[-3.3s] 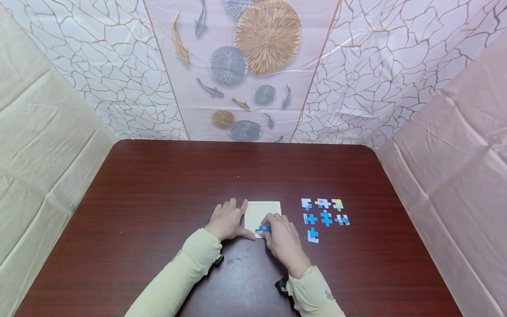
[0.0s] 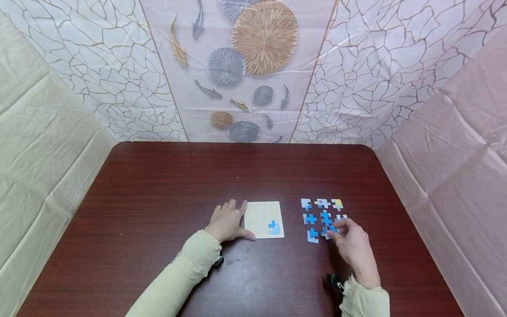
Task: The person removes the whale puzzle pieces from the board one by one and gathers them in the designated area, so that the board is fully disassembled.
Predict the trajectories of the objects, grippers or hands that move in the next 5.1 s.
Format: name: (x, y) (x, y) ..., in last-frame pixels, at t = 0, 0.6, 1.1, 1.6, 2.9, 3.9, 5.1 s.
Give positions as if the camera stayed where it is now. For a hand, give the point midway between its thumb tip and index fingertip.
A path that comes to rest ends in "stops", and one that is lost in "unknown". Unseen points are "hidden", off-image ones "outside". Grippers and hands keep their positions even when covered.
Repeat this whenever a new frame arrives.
right hand: (335, 229) (339, 234) (340, 235) (340, 235) (331, 232) (315, 232) (277, 221)

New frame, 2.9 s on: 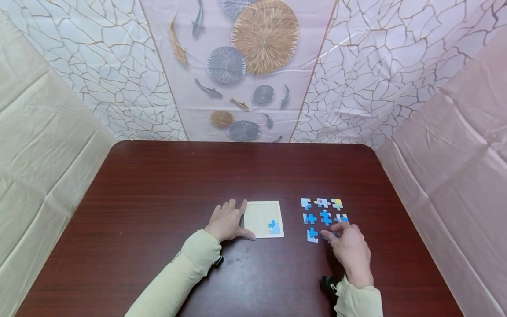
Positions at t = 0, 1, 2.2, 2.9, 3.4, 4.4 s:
right hand: (331, 232) (315, 232) (277, 221) (275, 224) stops

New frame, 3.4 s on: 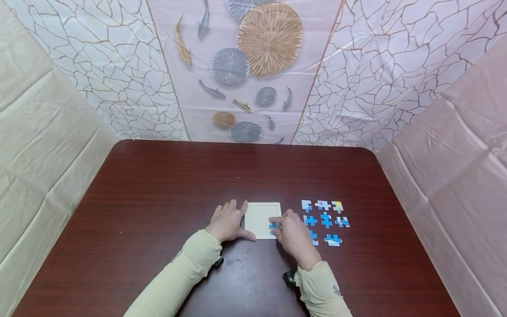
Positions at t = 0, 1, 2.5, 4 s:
light blue puzzle corner piece: (274, 228) (274, 228) (274, 229) (325, 215)
right hand: (276, 225) (278, 227) (279, 227) (330, 215)

